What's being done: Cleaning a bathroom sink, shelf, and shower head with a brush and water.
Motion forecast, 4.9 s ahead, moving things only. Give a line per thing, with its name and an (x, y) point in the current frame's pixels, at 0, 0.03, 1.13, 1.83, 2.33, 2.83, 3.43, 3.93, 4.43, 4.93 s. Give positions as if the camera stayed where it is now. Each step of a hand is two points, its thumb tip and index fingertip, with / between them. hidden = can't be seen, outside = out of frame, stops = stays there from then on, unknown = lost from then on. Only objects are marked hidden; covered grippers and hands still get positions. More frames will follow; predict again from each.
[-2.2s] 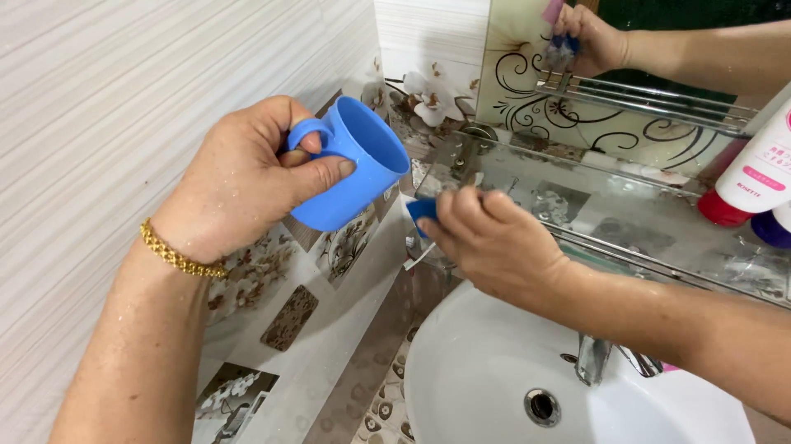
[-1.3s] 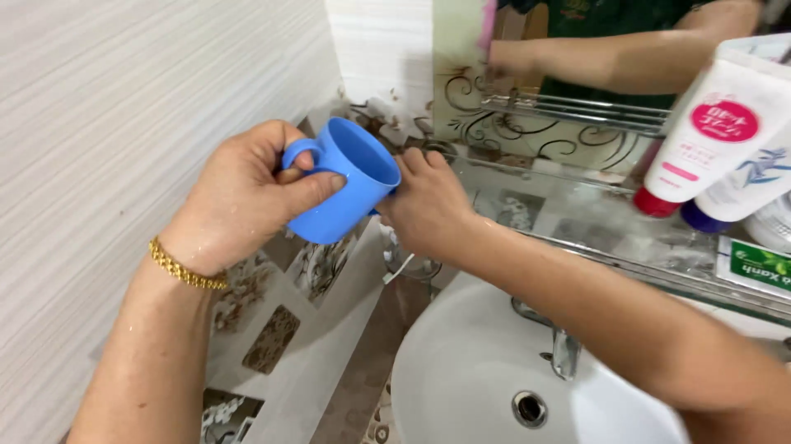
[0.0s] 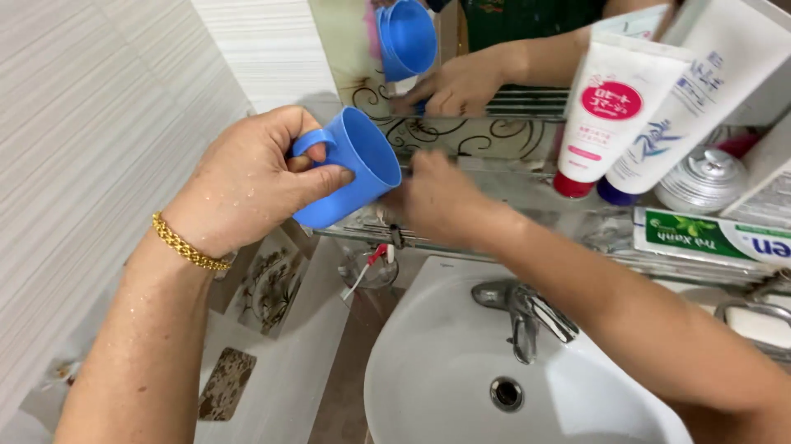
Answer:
blue plastic mug: (349, 168) (352, 163) (468, 152) (330, 169) (318, 126) (398, 364) (510, 358) (505, 359) stops
blue scrub brush: (407, 157) (410, 155) hidden (489, 198) (524, 340) (612, 363) (582, 323) (585, 334) (589, 368) (585, 372)
chrome faucet lever: (548, 314) (548, 314) (548, 314) (548, 314) (548, 314) (548, 314) (539, 295) stops
left hand: (340, 178)/(312, 169) (343, 177)/(315, 168) (459, 172)/(431, 146) (320, 193)/(288, 185) (326, 181)/(318, 180) (380, 375)/(372, 374) (495, 368)/(495, 381) (490, 370)/(495, 381) (493, 374)/(496, 384) (495, 378)/(499, 385)
right hand: (402, 201)/(399, 189) (405, 196)/(405, 185) (487, 211)/(490, 204) (488, 237)/(482, 184) (522, 372)/(520, 318) (597, 378)/(608, 349) (569, 331)/(571, 306) (576, 343)/(576, 318) (583, 375)/(588, 355) (579, 381)/(584, 359)

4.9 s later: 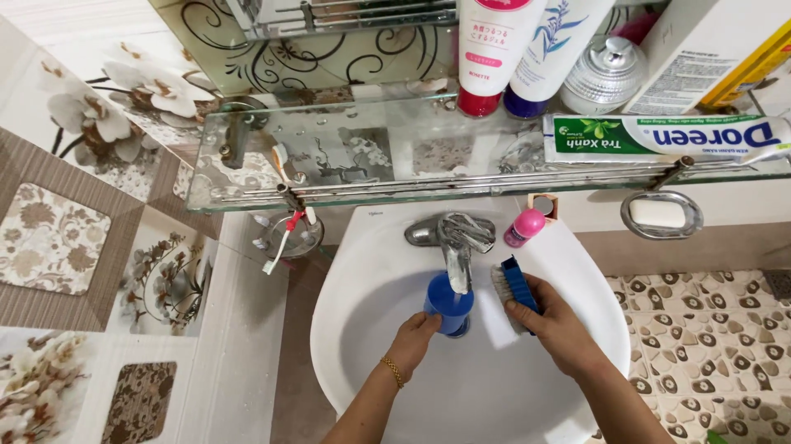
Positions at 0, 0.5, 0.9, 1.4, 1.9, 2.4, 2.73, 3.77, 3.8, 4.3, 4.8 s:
blue plastic mug: (447, 301) (404, 316) (296, 222) (219, 32) outside (303, 302) (376, 254) (238, 254) (243, 255) (244, 323) (239, 391)
blue scrub brush: (515, 292) (518, 297) (494, 309) (498, 320) (469, 327) (439, 339) (425, 347) (434, 311) (434, 311) (436, 321) (439, 331)
red and white toothbrush: (284, 239) (284, 239) (284, 239) (284, 239) (284, 239) (284, 239) (284, 239) (284, 239) (284, 239) (284, 239) (266, 245)
left hand: (438, 317)/(443, 321) (388, 336)/(383, 349) (242, 290)/(205, 303) (236, 98)/(191, 87) (34, 290)/(1, 293) (278, 327)/(293, 329) (359, 274)/(362, 286) (217, 290)/(231, 309) (222, 292)/(235, 310) (223, 363)/(244, 367) (224, 434)/(247, 427)
right hand: (510, 303)/(514, 280) (510, 309)/(514, 288) (492, 322)/(493, 298) (492, 331)/(496, 310) (469, 347)/(472, 317) (443, 352)/(444, 330) (428, 357)/(426, 350) (437, 321)/(433, 300) (437, 321)/(432, 301) (393, 318)/(381, 307) (282, 234)/(284, 235)

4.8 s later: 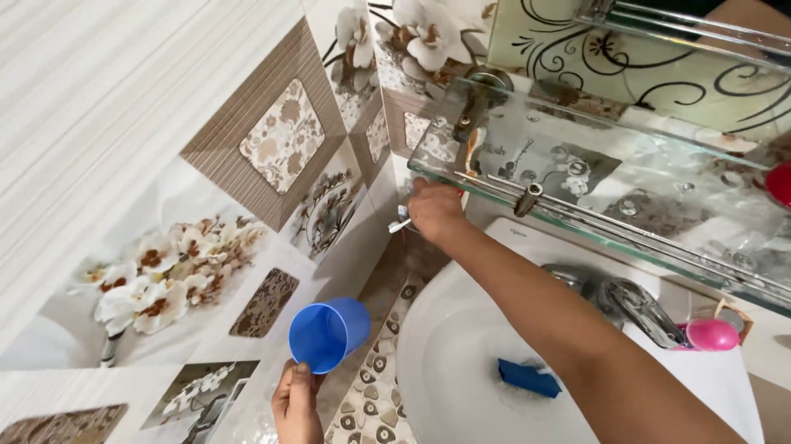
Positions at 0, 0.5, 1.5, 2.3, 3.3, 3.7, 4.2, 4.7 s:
blue plastic mug: (329, 334) (396, 255) (442, 208) (454, 208) stops
red and white toothbrush: (418, 216) (498, 312) outside outside outside outside outside outside
left hand: (301, 364)/(320, 369) (357, 271)/(369, 274) (403, 210)/(407, 222) (390, 217)/(384, 219) (390, 258)/(377, 247) (388, 260)/(373, 241) (390, 243)/(376, 228) (433, 273)/(414, 258)
right hand: (420, 208)/(420, 209) (480, 311)/(474, 296) outside outside outside outside outside outside

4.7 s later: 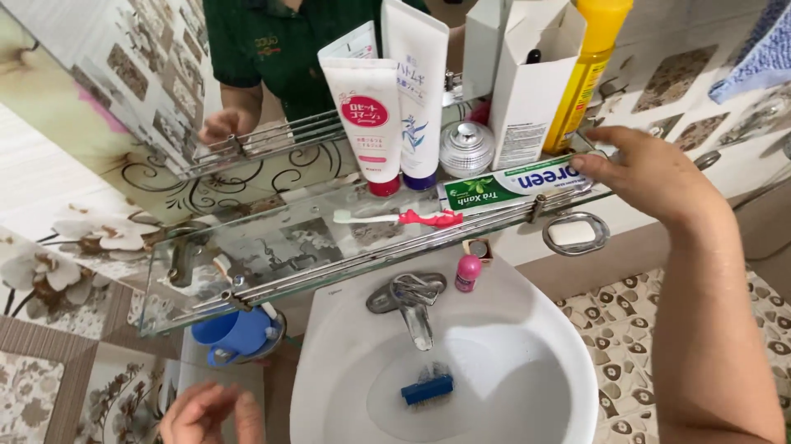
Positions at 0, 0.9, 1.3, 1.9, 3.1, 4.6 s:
red and white toothbrush: (402, 218) (402, 218) (402, 218) (402, 218) (399, 218) (258, 255)
green and white toothpaste tube: (519, 184) (546, 155) (308, 188) (251, 207) (238, 224) (238, 224)
pink roll-on deodorant: (467, 273) (467, 273) (467, 273) (467, 273) (467, 273) (450, 227)
left hand: (244, 390)/(214, 393) (383, 350)/(322, 320) (260, 198)/(266, 178) (217, 210)/(232, 202) (367, 230)/(368, 216) (219, 272)/(220, 254)
right hand: (574, 163)/(592, 135) (618, 144)/(640, 112) (423, 218)/(444, 92) (507, 227)/(503, 209) (512, 240)/(507, 222) (437, 258)/(457, 181)

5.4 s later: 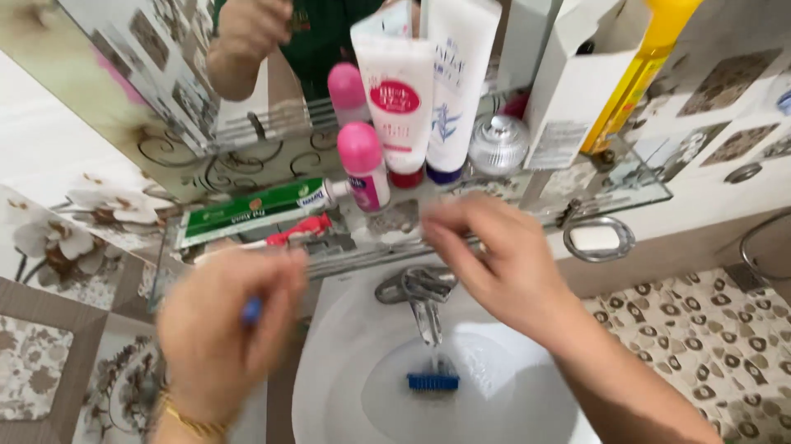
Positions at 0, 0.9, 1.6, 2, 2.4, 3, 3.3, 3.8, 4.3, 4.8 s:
blue scrub brush: (433, 382) (433, 382) (433, 382) (433, 382) (433, 382) (433, 382) (433, 382) (433, 382) (443, 373) (415, 365)
small open peach cosmetic box: (495, 248) (495, 248) (495, 248) (495, 248) (500, 264) (417, 183) (421, 199) stops
chrome faucet lever: (428, 285) (428, 285) (428, 285) (428, 285) (428, 285) (428, 285) (428, 285) (428, 285) (420, 287) (451, 300)
left hand: (293, 275)/(292, 261) (416, 328)/(429, 346) (455, 362)/(461, 350) (472, 333)/(475, 368) (461, 364)/(449, 353) (452, 371)/(446, 359) (449, 332)/(453, 332) (489, 350)/(482, 340) (444, 397)/(437, 359) (428, 369)/(416, 353)
right hand: (430, 236)/(432, 216) (393, 361)/(398, 364) (430, 366)/(424, 357) (503, 274)/(516, 242) (491, 276)/(502, 255) (419, 203)/(415, 145) (458, 233)/(462, 179) (472, 391)/(475, 390) (422, 303)/(413, 289) (456, 325)/(462, 296)

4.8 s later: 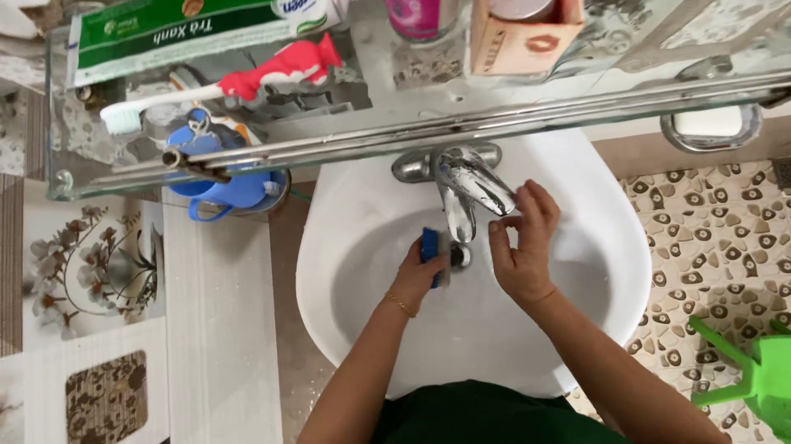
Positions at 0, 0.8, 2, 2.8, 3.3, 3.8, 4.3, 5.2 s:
blue scrub brush: (434, 257) (311, 282) (306, 306) (303, 425) (307, 413) (310, 414) (311, 410) (313, 400)
left hand: (445, 257)/(431, 237) (339, 285)/(296, 263) (298, 310)/(302, 283) (297, 411)/(304, 408) (306, 400)/(309, 398) (310, 399)/(310, 401) (310, 396)/(313, 397) (313, 403)/(315, 400)
right hand: (495, 225)/(513, 193) (455, 274)/(463, 256) (460, 253)/(470, 259) (481, 213)/(482, 205) (476, 202)/(475, 198) (472, 254)/(459, 257) (443, 230)/(445, 234) (493, 197)/(481, 181)

